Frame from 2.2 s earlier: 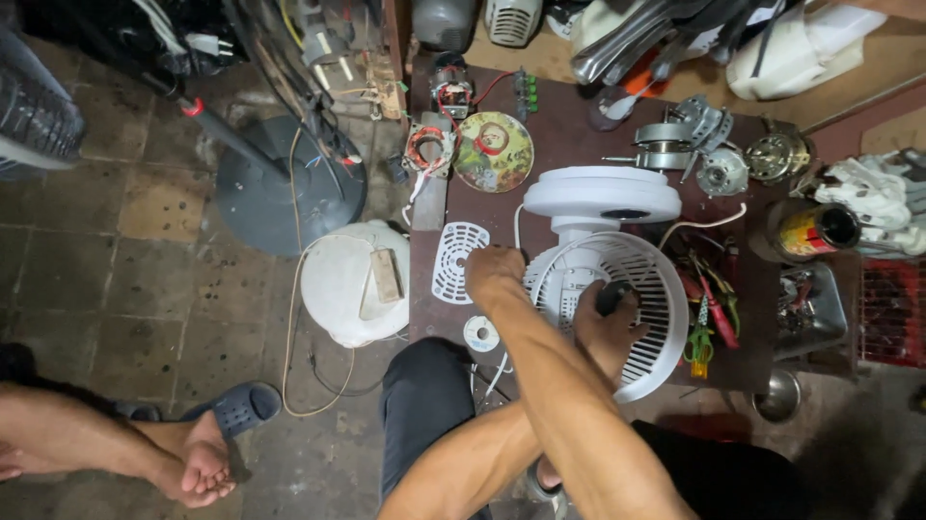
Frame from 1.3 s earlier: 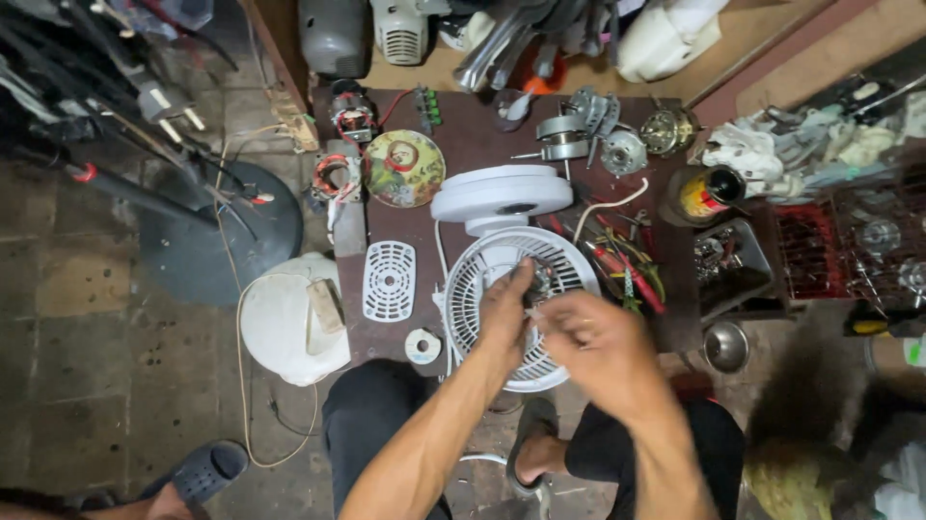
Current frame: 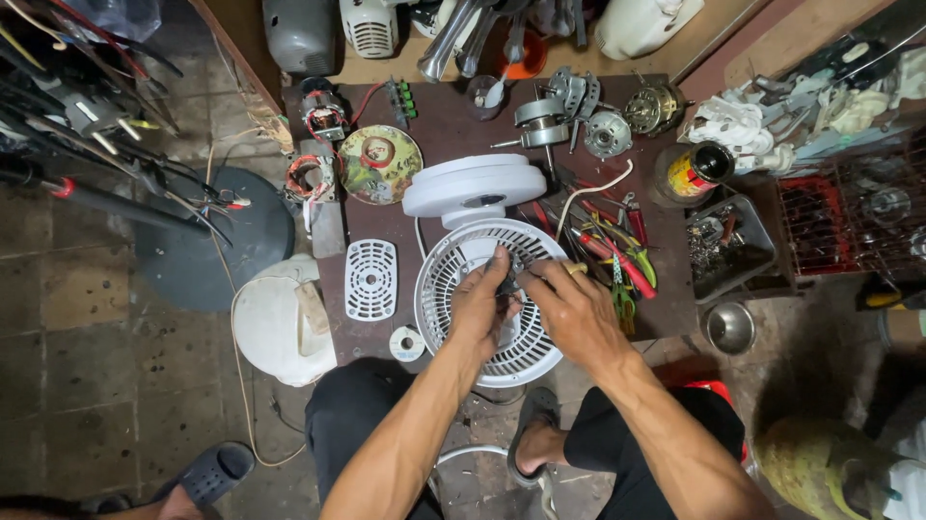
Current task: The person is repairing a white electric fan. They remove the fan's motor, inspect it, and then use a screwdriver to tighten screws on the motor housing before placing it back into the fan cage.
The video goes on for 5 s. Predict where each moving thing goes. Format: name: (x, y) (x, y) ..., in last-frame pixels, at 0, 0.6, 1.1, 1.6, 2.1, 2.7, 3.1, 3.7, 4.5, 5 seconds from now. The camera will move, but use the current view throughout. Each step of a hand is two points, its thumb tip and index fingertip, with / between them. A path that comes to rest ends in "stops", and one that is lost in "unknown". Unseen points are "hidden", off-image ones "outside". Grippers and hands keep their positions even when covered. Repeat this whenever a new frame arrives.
small dark metal fan motor: (512, 277) (511, 278) (508, 276) (510, 275) (514, 279) (512, 275) (495, 268) (497, 265) (503, 272) (507, 277)
red-handled screwdriver: hidden hidden hidden hidden hidden hidden hidden (619, 286) (578, 290) (576, 299)
left hand: (506, 248)/(509, 271) (507, 250)/(506, 272) (511, 245)/(510, 270) (506, 243)/(504, 270) (510, 240)/(516, 273) (494, 244)/(517, 269) (465, 238)/(493, 261) (473, 237)/(500, 250) (494, 240)/(508, 251) (508, 246)/(513, 248)
right hand: (539, 286)/(524, 288) (530, 283)/(523, 287) (537, 282)/(529, 279) (523, 293)/(526, 281) (526, 293)/(518, 264) (515, 291)/(527, 253) (597, 290)/(598, 279) (609, 304)/(612, 283) (565, 301)/(553, 292) (564, 303)/(565, 302)

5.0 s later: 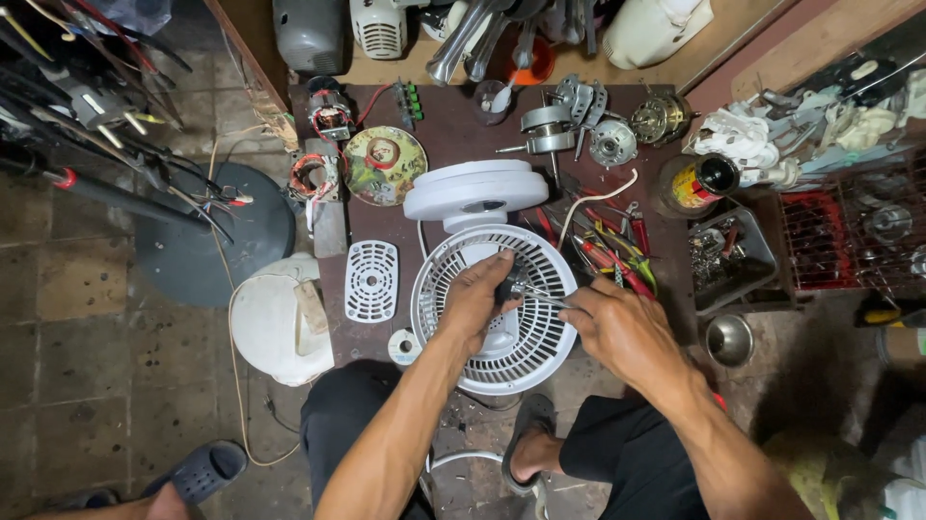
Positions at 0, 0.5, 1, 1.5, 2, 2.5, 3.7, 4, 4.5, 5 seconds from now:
right hand: (566, 311)/(567, 310) (561, 318)/(563, 308) (557, 315)/(564, 311) (551, 315)/(555, 307) (554, 312)/(557, 312) (548, 326)/(554, 304) (547, 318)/(549, 311) (549, 313)/(547, 309) (550, 308)/(551, 314) (538, 315)/(543, 303)

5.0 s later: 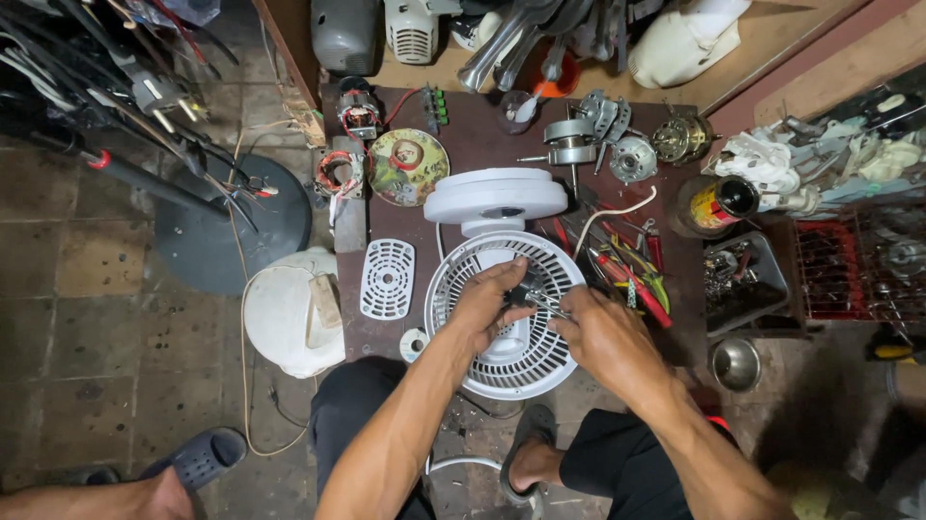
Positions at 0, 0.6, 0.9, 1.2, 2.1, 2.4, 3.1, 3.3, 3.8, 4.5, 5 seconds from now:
small dark metal fan motor: (524, 292) (530, 291) (535, 286) (537, 283) (529, 292) (540, 294) (567, 303) (571, 298) (560, 296) (543, 291) (539, 297)
red-handled screwdriver: (582, 324) hidden hidden hidden (567, 303) (582, 316) (615, 345) (639, 350) (660, 382) (614, 340) (606, 343)
white electric fan: (501, 272) (501, 272) (501, 272) (501, 272) (509, 269) (513, 269) (525, 270) (529, 270) (529, 269) (515, 270) (515, 270)
left hand: (525, 261)/(530, 263) (528, 262)/(529, 261) (517, 252)/(528, 262) (508, 245)/(526, 265) (515, 292)/(520, 287) (540, 313)/(525, 288) (557, 330)/(531, 282) (561, 326)/(547, 270) (564, 316)/(560, 280) (549, 326)/(551, 261) (538, 282)/(522, 245)
right hand: (554, 322)/(560, 310) (543, 322)/(559, 285) (515, 312)/(544, 287) (514, 311)/(546, 291) (527, 286)/(540, 285) (545, 272)/(553, 281) (576, 280)/(575, 284) (611, 290)/(606, 288) (634, 324)/(630, 318) (549, 332)/(584, 269) (536, 322)/(547, 278)

